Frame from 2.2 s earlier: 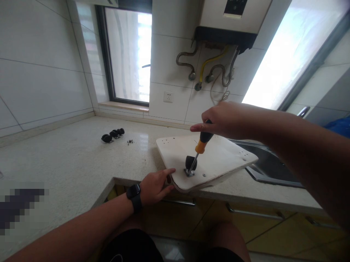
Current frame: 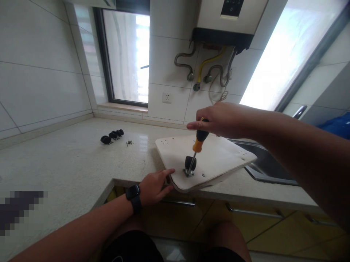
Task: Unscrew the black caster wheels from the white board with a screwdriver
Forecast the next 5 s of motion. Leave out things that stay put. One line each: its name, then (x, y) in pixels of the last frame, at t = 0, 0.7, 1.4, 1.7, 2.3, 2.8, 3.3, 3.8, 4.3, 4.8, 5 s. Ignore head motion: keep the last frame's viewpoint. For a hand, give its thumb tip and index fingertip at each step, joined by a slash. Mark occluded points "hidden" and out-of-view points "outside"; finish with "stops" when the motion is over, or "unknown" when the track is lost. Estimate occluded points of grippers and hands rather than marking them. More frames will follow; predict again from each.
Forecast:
right hand: (189, 132)/(201, 130) (196, 138)/(197, 128) (199, 138)/(196, 130) (188, 132)/(203, 130) (190, 129)/(203, 131) (199, 141)/(195, 127) (200, 141)/(194, 128) (192, 133)/(198, 121) (190, 135)/(193, 119) (193, 137)/(195, 117) (189, 138)/(196, 119)

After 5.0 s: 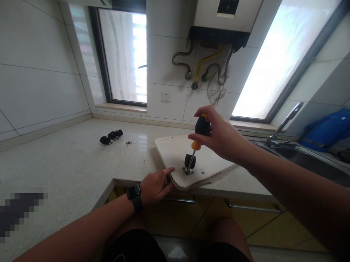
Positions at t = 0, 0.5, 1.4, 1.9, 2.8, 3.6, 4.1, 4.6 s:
yellow and black screwdriver: (197, 143) (199, 144) (198, 142) (198, 144) (199, 142) (204, 141) (226, 156) (224, 172)
small dark screw: hidden hidden hidden hidden (188, 173) (187, 171) (186, 173) (182, 176)
left hand: (172, 184)/(173, 168) (171, 184)/(173, 168) (171, 185)/(173, 169) (171, 185)/(173, 168) (171, 185)/(173, 169) (171, 184)/(173, 169) (173, 176)/(174, 172) (185, 185)/(181, 175)
right hand: (188, 137)/(195, 118) (190, 138)/(202, 114) (190, 130)/(199, 115) (193, 133)/(195, 117) (199, 133)/(202, 114) (206, 136)/(211, 111) (237, 152)/(253, 141) (236, 168)/(246, 165)

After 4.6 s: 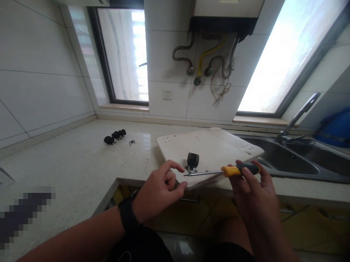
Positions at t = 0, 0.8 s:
left hand: (187, 185)/(183, 175) (185, 185)/(183, 183)

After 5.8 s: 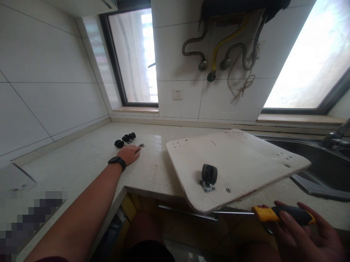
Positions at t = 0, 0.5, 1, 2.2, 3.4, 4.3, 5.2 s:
yellow and black screwdriver: hidden hidden (264, 214) (288, 227) (242, 212) outside (327, 211)
white board: (227, 162) (227, 162) (227, 162) (227, 162) (224, 163) (226, 165) (225, 176)
left hand: (139, 152)/(141, 148) (139, 151)/(141, 149) (141, 150)/(140, 148) (184, 163)/(175, 169) (188, 201)/(174, 191) (205, 223)/(206, 180) (237, 255)/(223, 215)

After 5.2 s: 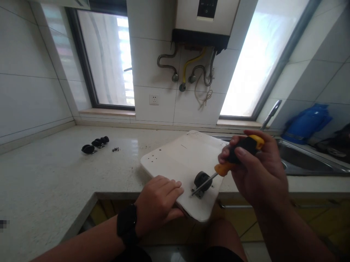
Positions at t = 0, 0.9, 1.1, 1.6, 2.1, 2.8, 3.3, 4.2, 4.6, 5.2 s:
yellow and black screwdriver: (224, 167) (248, 142) (237, 135) (222, 129) (216, 133) (213, 132) stops
white board: (187, 164) (193, 150) (189, 144) (184, 141) stops
left hand: (191, 214)/(184, 192) (219, 184)/(211, 176) (213, 172)/(205, 165) (197, 169)/(199, 160) stops
right hand: (236, 149)/(249, 133) (251, 132)/(263, 120) (239, 126)/(248, 117) (221, 125)/(228, 114) (215, 134)/(222, 120) (212, 131)/(220, 118) (208, 133)/(209, 124) (209, 131)/(208, 122) (212, 131)/(207, 121) (210, 129)/(206, 117)

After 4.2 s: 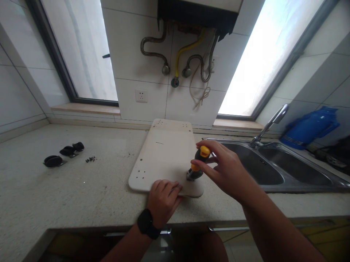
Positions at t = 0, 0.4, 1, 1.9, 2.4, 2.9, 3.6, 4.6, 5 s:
yellow and black screwdriver: (198, 162) (197, 162) (197, 161) (193, 161) (194, 160) (197, 150) stops
left hand: (181, 195)/(182, 187) (180, 194)/(182, 188) (180, 196)/(182, 188) (180, 195)/(181, 188) (180, 195)/(181, 188) (182, 188)/(183, 181) (194, 161)/(197, 159) (196, 161)/(191, 162) (186, 153)/(183, 152)
right hand: (194, 162)/(195, 147) (199, 162)/(193, 145) (196, 159)/(192, 138) (192, 161)/(190, 143) (191, 158)/(189, 144) (191, 145)/(193, 132) (195, 140)/(193, 129) (196, 142)/(193, 124) (190, 142)/(192, 127)

